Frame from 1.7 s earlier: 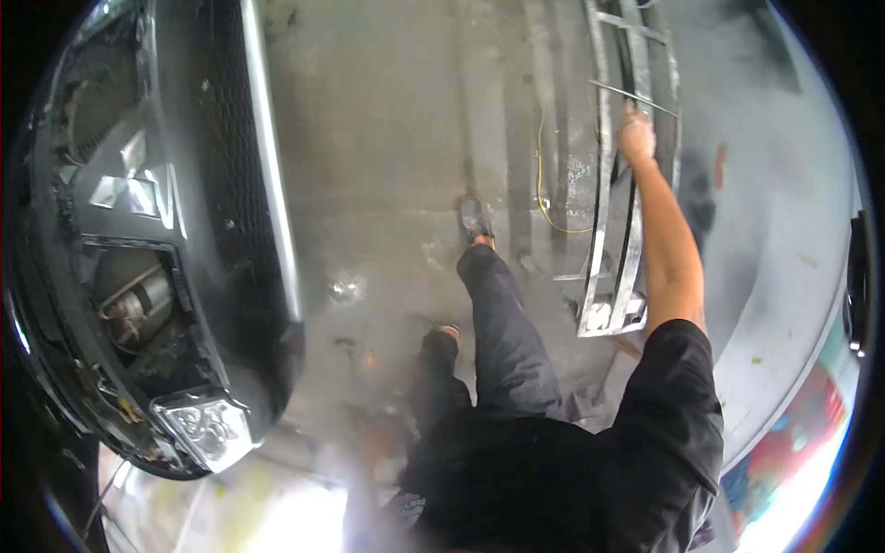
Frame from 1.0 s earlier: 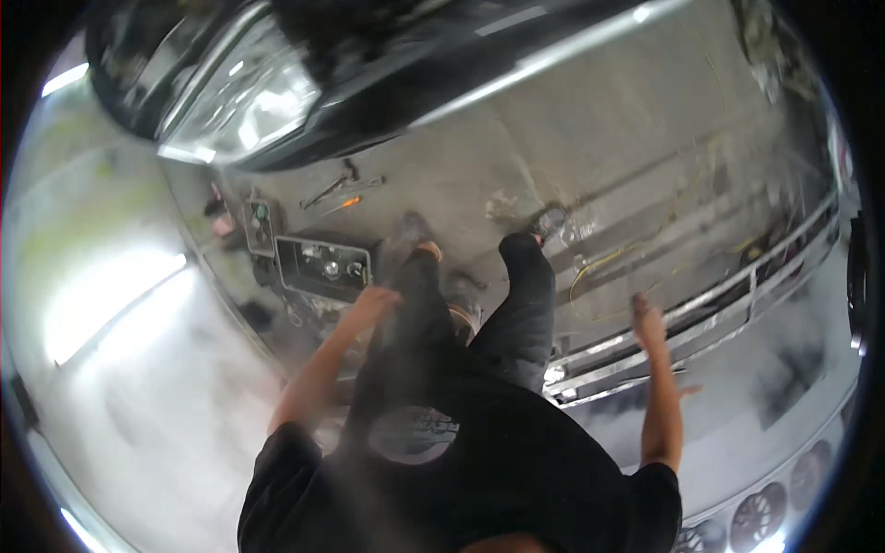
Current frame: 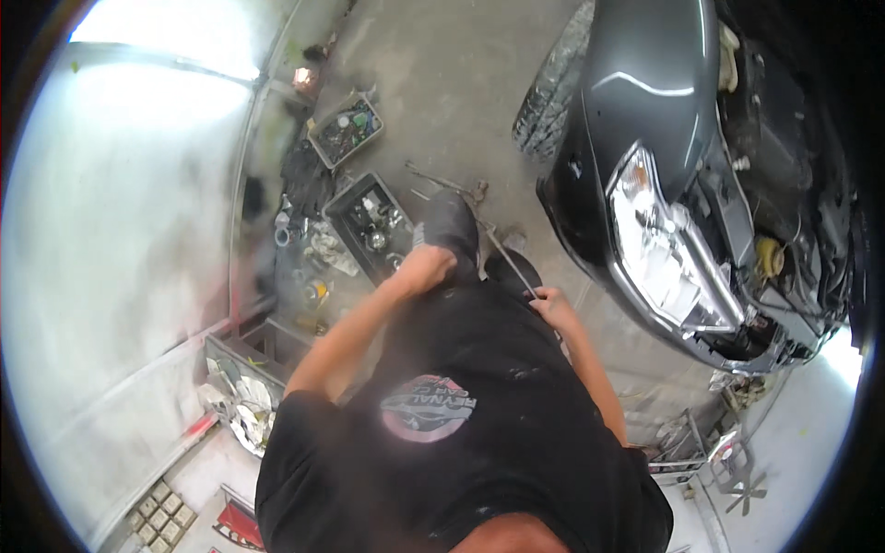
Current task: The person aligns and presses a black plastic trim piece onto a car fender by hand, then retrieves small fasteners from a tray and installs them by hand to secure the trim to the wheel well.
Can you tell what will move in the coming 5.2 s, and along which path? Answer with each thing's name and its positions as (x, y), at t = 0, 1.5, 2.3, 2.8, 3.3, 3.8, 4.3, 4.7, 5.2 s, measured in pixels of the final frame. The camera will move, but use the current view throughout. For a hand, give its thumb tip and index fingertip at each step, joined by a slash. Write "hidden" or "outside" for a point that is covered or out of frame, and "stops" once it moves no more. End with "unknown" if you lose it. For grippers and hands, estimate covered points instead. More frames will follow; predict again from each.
T-handle socket wrench: (512, 265) (404, 80) (459, 120) (533, 70) (567, 83) (553, 85) (556, 79) (566, 79) (563, 74)
handful of small dark fasteners: hidden hidden hidden (529, 22) (564, 7) (559, 2) outside outside outside
left hand: (451, 265)/(448, 266) (407, 28)/(407, 30) (522, 60)/(518, 62) (529, 40)/(529, 43) (571, 33)/(569, 34) (587, 32)/(588, 32) (572, 21)/(574, 22) (550, 3)/(555, 3) (546, 5)/(550, 5)
right hand: (534, 304)/(529, 297) (361, 86)/(367, 83) (456, 126)/(451, 125) (535, 71)/(541, 75) (581, 44)/(599, 44) (582, 48)/(598, 49) (577, 47)/(597, 47) (589, 49)/(604, 45) (588, 47)/(603, 43)

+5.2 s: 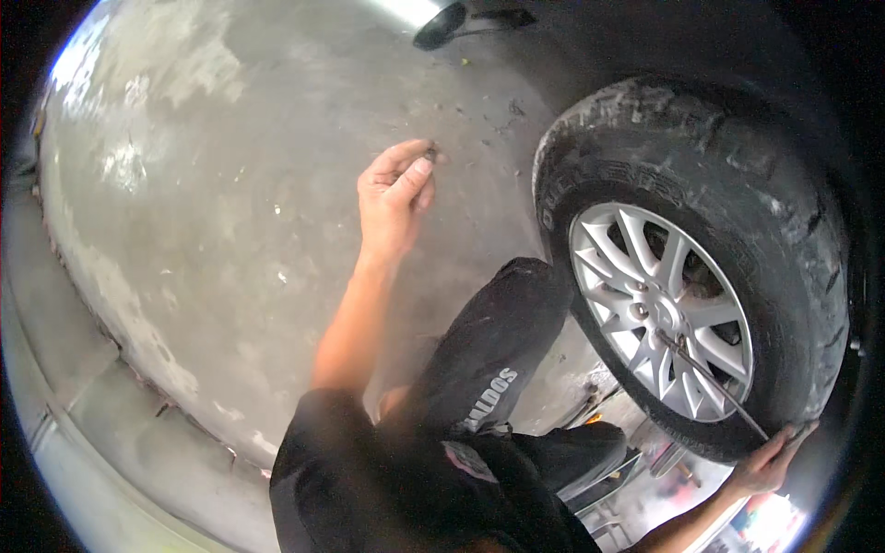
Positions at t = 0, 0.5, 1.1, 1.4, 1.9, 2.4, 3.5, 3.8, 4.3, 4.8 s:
T-handle socket wrench: (716, 387) (713, 378) (713, 380) (717, 380) (704, 377) (694, 370) (737, 398) stops
handful of small dark fasteners: (430, 153) (436, 229) (463, 236) (470, 237) (463, 239) (470, 244) (474, 261) stops
black plastic trim piece: (498, 19) (498, 19) (498, 19) (498, 19) (498, 19) (498, 19) hidden hidden (546, 40) (571, 42)
left hand: (426, 162)/(429, 145) (425, 231)/(426, 224) (438, 238)/(444, 229) (449, 243)/(455, 234) (447, 244)/(449, 241) (448, 244)/(453, 231) (483, 46)/(476, 34) (483, 50)/(472, 42) (525, 36)/(521, 20) (534, 60)/(534, 31)
right hand: (793, 433)/(813, 420) (782, 416)/(806, 401) (768, 421)/(788, 405) (775, 422)/(794, 405) (770, 424)/(781, 410) (758, 439)/(767, 413) (780, 413)/(809, 404) (777, 412)/(807, 402) (775, 416)/(799, 399) (773, 413)/(798, 397)

